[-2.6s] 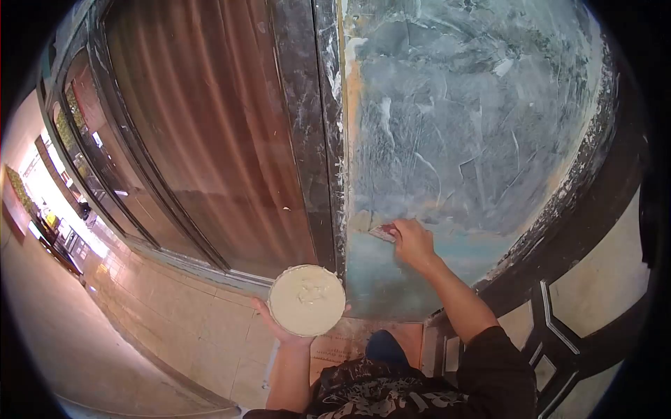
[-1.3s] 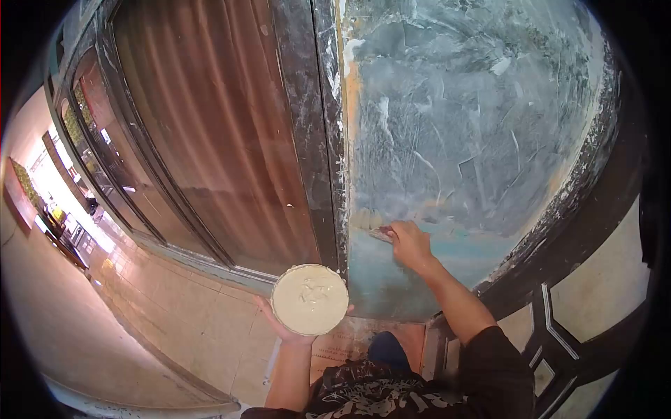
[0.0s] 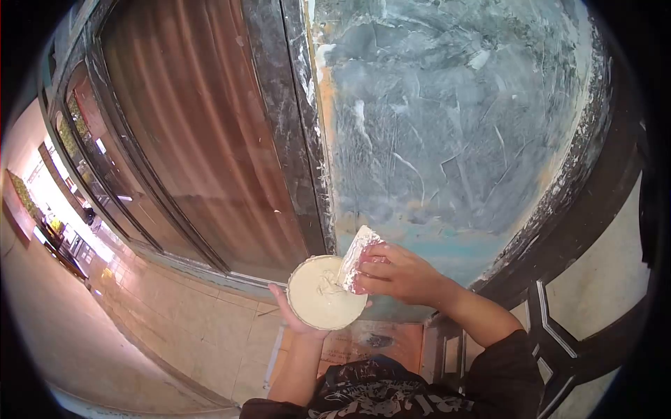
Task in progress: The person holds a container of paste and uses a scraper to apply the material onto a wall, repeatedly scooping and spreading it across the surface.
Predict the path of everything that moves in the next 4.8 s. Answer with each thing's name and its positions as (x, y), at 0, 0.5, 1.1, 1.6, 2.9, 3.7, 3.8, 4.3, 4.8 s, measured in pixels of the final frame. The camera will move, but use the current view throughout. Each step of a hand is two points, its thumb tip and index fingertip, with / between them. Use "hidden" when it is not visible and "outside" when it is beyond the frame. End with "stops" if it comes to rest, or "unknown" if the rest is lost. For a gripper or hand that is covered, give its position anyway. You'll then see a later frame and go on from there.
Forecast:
round container of cream paste: (327, 292) (347, 293) (322, 305) (304, 289) (312, 301) (313, 296) (313, 295) (314, 292) (321, 300)
red plastic scraper: (361, 260) (398, 235) (386, 231) (384, 228) (383, 223) (383, 219) (383, 220) (385, 220) (390, 221)
left hand: (267, 285)/(325, 258) (289, 289)/(339, 260) (266, 307)/(311, 274) (248, 288)/(295, 257) (255, 306)/(300, 270) unknown
right hand: (374, 288)/(362, 280) (412, 243)/(409, 235) (393, 231)/(395, 229) (393, 228)/(394, 224) (394, 223)/(392, 219) (392, 222)/(391, 219) (394, 222)/(392, 218) (397, 221)/(396, 217) (399, 221)/(398, 217)

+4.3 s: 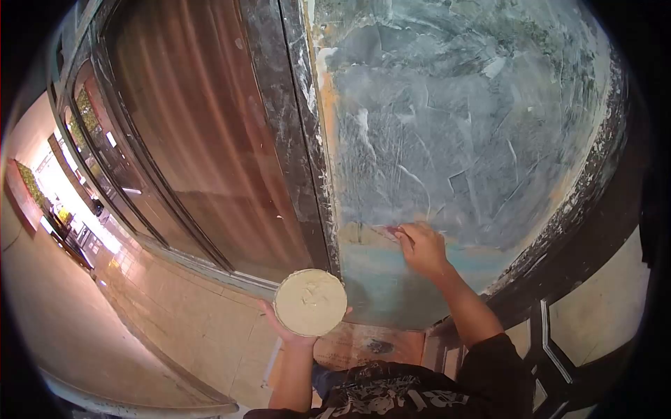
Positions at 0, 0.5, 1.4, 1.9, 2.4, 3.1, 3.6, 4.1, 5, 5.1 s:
round container of cream paste: (310, 303) (317, 311) (315, 312) (312, 311) (315, 309) (334, 296) (338, 294) (343, 294) (335, 301) (331, 303)
red plastic scraper: (388, 233) (392, 234) (393, 227) (390, 228) (389, 231) (389, 253) (385, 259) (386, 263) (399, 243) (397, 244)
left hand: (256, 303)/(300, 270) (262, 315)/(306, 280) (260, 315)/(303, 281) (258, 314)/(298, 279) (260, 311)/(302, 277) (270, 292)/(329, 256) (275, 289)/(328, 259) (279, 289)/(331, 259) (275, 298)/(329, 265) (271, 300)/(322, 267)
right hand: (400, 234)/(399, 230) (402, 234)/(401, 230) (400, 230)/(399, 226) (396, 231)/(396, 227) (394, 235)/(394, 231) (410, 287)/(396, 279) (402, 295)/(389, 287) (408, 294)/(392, 286) (409, 243)/(409, 237) (404, 244)/(406, 240)

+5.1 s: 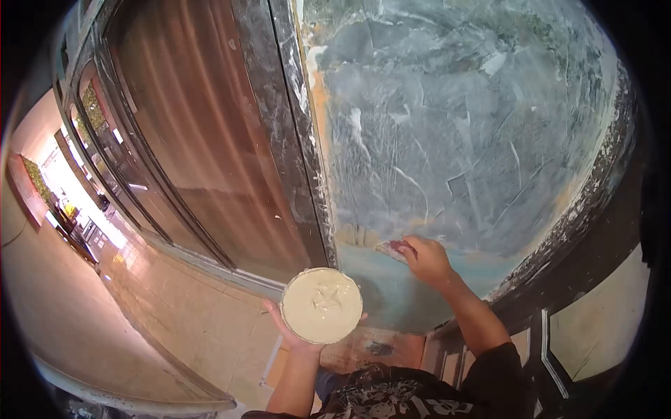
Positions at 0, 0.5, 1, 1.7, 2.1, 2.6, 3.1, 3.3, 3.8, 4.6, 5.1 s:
round container of cream paste: (322, 306) (313, 311) (310, 312) (304, 311) (309, 311) (308, 313) (299, 294) (295, 286) (299, 277) (305, 275) (302, 281)
red plastic scraper: (393, 248) (392, 249) (393, 245) (391, 247) (394, 242) (390, 248) (366, 237) (344, 245) (348, 254) (341, 256) (397, 239)
left hand: (262, 300)/(315, 270) (254, 308)/(303, 274) (252, 308)/(302, 275) (248, 308)/(294, 275) (252, 309)/(302, 276) (249, 311)/(299, 278) (239, 287)/(294, 257) (232, 277)/(294, 248) (239, 268)/(288, 244) (247, 265)/(297, 241) (244, 276)/(296, 247)
right hand: (401, 248)/(403, 244) (399, 247)/(400, 242) (399, 245)/(402, 240) (398, 245)/(398, 240) (402, 242)/(403, 237) (394, 249)/(396, 242) (395, 240)/(386, 229) (368, 277)/(352, 270) (367, 293)/(352, 283) (371, 286)/(343, 279) (412, 246)/(408, 237)

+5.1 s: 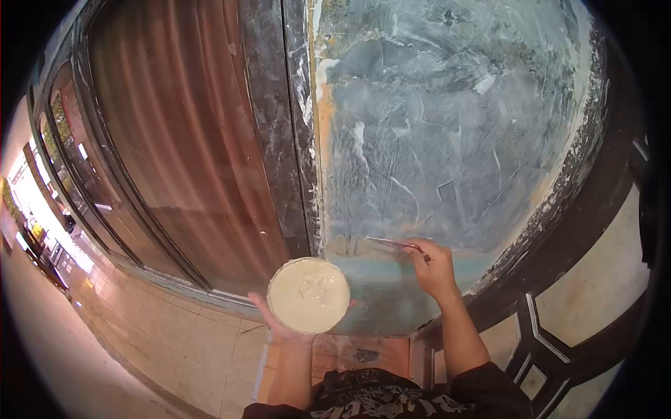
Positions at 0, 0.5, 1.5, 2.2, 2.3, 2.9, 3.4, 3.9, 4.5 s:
round container of cream paste: (308, 295) (263, 317) (256, 322) (274, 311) (274, 312) (272, 313) (280, 311) (297, 298) hidden
red plastic scraper: (395, 244) (383, 259) (381, 254) (377, 253) (380, 247) (385, 246) (401, 232) (360, 275) (357, 281)
left hand: (246, 297)/(296, 261) (212, 330)/(242, 291) (206, 332)/(236, 294) (219, 319)/(258, 281) (219, 319)/(259, 281) (220, 320)/(255, 284) (225, 316)/(268, 280) (235, 299)/(277, 268) unknown
right hand: (410, 250)/(406, 241) (392, 259)/(391, 253) (392, 253)/(391, 247) (383, 253)/(384, 248) (388, 247)/(389, 242) (399, 245)/(398, 238) (411, 229)/(410, 223) (381, 302)/(370, 296) (375, 309)/(360, 302)

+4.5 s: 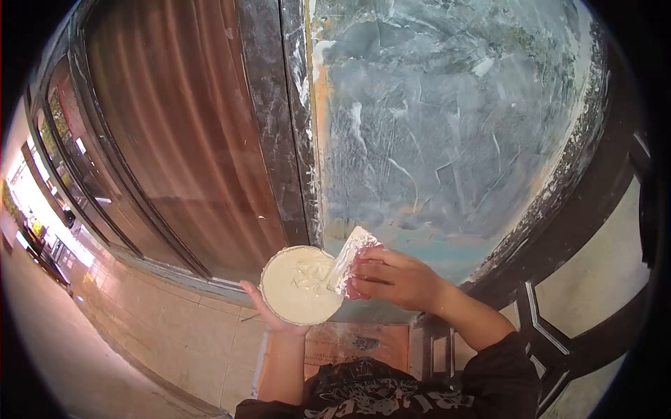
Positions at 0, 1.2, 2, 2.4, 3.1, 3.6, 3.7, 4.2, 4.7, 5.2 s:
round container of cream paste: hidden (305, 287) (310, 289) (300, 295) (295, 294) (291, 294) (291, 295) (289, 296) stops
red plastic scraper: (354, 263) (359, 269) (369, 266) (389, 243) (387, 243) (387, 240) (391, 234) (395, 232) (392, 230) (398, 229)
right hand: (373, 292)/(358, 284) (384, 299)/(371, 292) (390, 285)/(378, 278) (400, 243)/(399, 238) (397, 241)/(399, 237) (397, 239)/(398, 235) (399, 234)/(400, 231) (402, 232)/(404, 228) stops

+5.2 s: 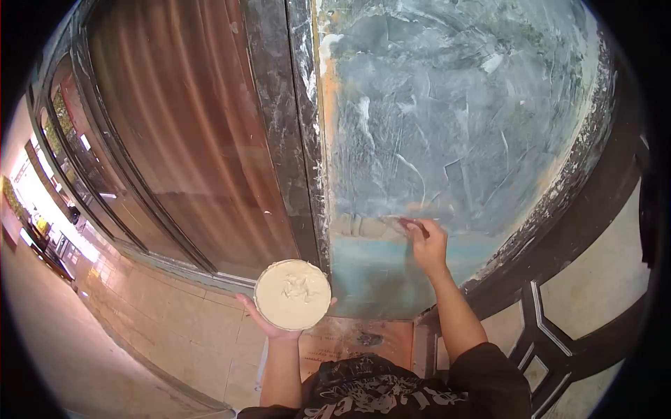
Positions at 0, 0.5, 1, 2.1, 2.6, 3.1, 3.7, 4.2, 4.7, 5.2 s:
round container of cream paste: (292, 295) (293, 293) (295, 295) (299, 297) (303, 286) (309, 287) (316, 285) (321, 274) (322, 271) (318, 278)
red plastic scraper: (405, 225) (408, 229) (405, 227) (399, 217) (364, 259) (363, 261) (410, 232) (408, 235) (412, 230) (407, 237)
left hand: (235, 297)/(283, 262) (235, 297)/(280, 260) (237, 296)/(284, 261) (238, 298)/(288, 261) (237, 285)/(285, 252) (246, 282)/(296, 252) (255, 282)/(308, 249) (260, 271)/(315, 241) (262, 267)/(316, 238) (258, 274)/(310, 244)
right hand: (411, 226)/(414, 222) (416, 231)/(418, 227) (416, 227)/(416, 225) (409, 222)/(408, 213) (386, 286)/(373, 285) (381, 289)/(371, 288) (421, 240)/(418, 233) (417, 235)/(418, 232) (421, 232)/(422, 231) (417, 237)/(417, 235)

